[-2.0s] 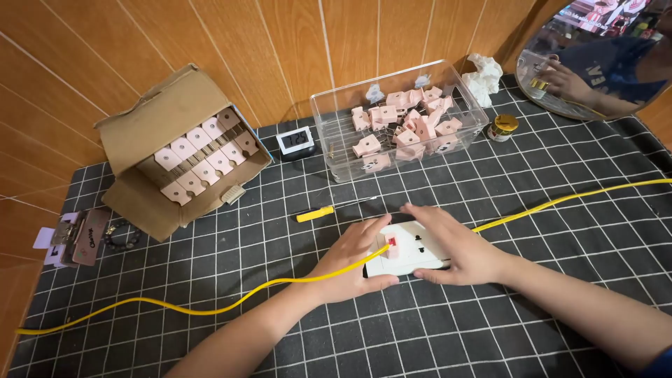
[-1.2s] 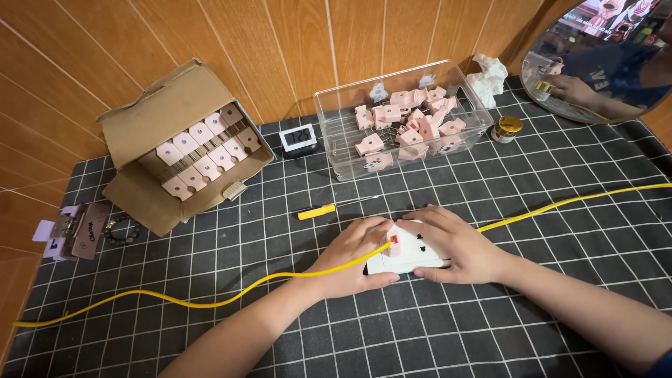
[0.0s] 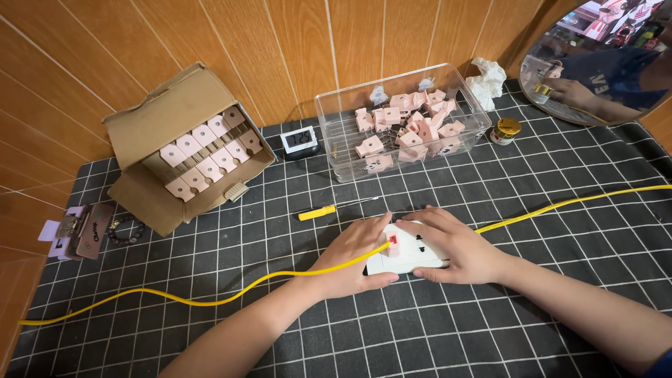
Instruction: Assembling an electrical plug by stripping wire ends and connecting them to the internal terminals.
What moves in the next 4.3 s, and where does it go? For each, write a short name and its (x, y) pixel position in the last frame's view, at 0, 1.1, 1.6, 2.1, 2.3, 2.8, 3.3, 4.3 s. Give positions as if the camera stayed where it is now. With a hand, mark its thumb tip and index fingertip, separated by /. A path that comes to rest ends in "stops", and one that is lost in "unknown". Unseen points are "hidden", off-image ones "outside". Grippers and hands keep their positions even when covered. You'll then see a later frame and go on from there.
right hand: (414, 273)/(400, 223) (417, 272)/(406, 214) (415, 272)/(400, 220) (413, 273)/(399, 223) (417, 273)/(412, 204) (416, 272)/(400, 218) (413, 272)/(399, 222) (414, 272)/(398, 224)

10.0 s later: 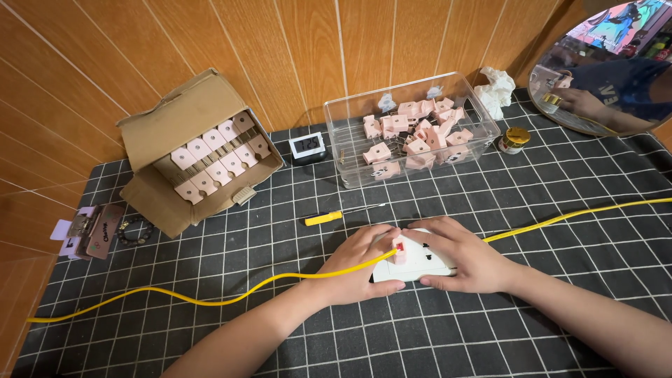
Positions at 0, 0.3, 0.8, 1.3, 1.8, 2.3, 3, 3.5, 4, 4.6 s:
pink plug with yellow cable: (399, 252) (399, 252) (399, 252) (399, 252) (399, 252) (399, 252) (399, 252) (399, 252) (399, 252) (436, 245)
left hand: (399, 287)/(403, 230) (400, 287)/(401, 223) (399, 287)/(403, 230) (400, 286)/(402, 231) (400, 286)/(404, 231) (401, 287)/(403, 231) (401, 287)/(404, 229) (401, 287)/(404, 232) (406, 267)/(404, 229) (445, 255)/(434, 238)
right hand: (420, 279)/(404, 230) (423, 280)/(410, 223) (421, 279)/(404, 229) (420, 278)/(404, 230) (420, 279)/(404, 229) (420, 280)/(405, 229) (420, 279)/(404, 231) (421, 278)/(405, 231) (420, 281)/(406, 232) (423, 282)/(419, 212)

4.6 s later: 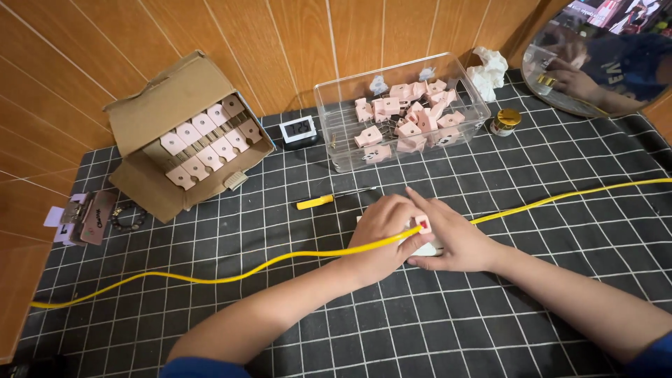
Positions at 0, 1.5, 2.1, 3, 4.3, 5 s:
left hand: (431, 235)/(421, 219) (389, 264)/(391, 207) stops
right hand: (411, 262)/(408, 195) (410, 263)/(402, 204) (409, 262)/(404, 201) (407, 261)/(400, 210) stops

